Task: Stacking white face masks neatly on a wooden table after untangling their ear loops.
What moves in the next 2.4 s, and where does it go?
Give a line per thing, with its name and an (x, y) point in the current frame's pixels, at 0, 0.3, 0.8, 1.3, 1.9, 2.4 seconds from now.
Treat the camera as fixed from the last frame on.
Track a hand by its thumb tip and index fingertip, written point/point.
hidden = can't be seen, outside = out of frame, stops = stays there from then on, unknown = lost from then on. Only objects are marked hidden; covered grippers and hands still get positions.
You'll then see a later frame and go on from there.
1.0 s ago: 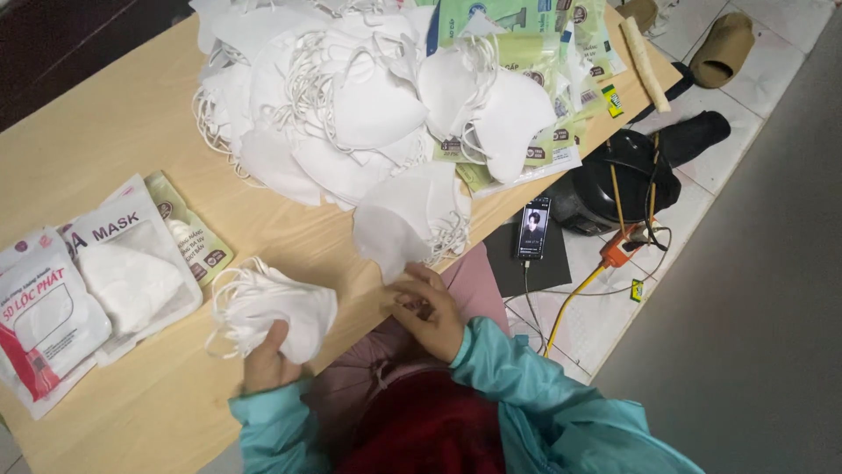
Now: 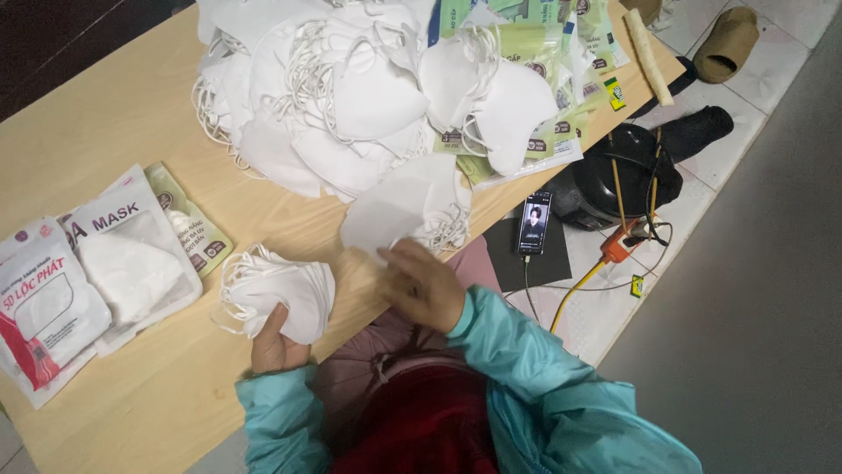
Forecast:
thick stack of white face masks: (283, 295) (284, 295) (285, 296) (317, 299) (310, 286) (315, 304)
small bunch of white face masks: (403, 213) (409, 182) (418, 206) stops
left hand: (278, 300)/(282, 280) (279, 302)/(279, 278) (285, 301)/(282, 276) (323, 314)/(287, 283) (324, 304)/(295, 283) (315, 306)/(261, 267)
right hand: (383, 294)/(380, 250) (395, 245)/(403, 198) (415, 263)/(424, 234) (340, 324)/(340, 250) (337, 301)/(345, 239) (338, 309)/(329, 287)

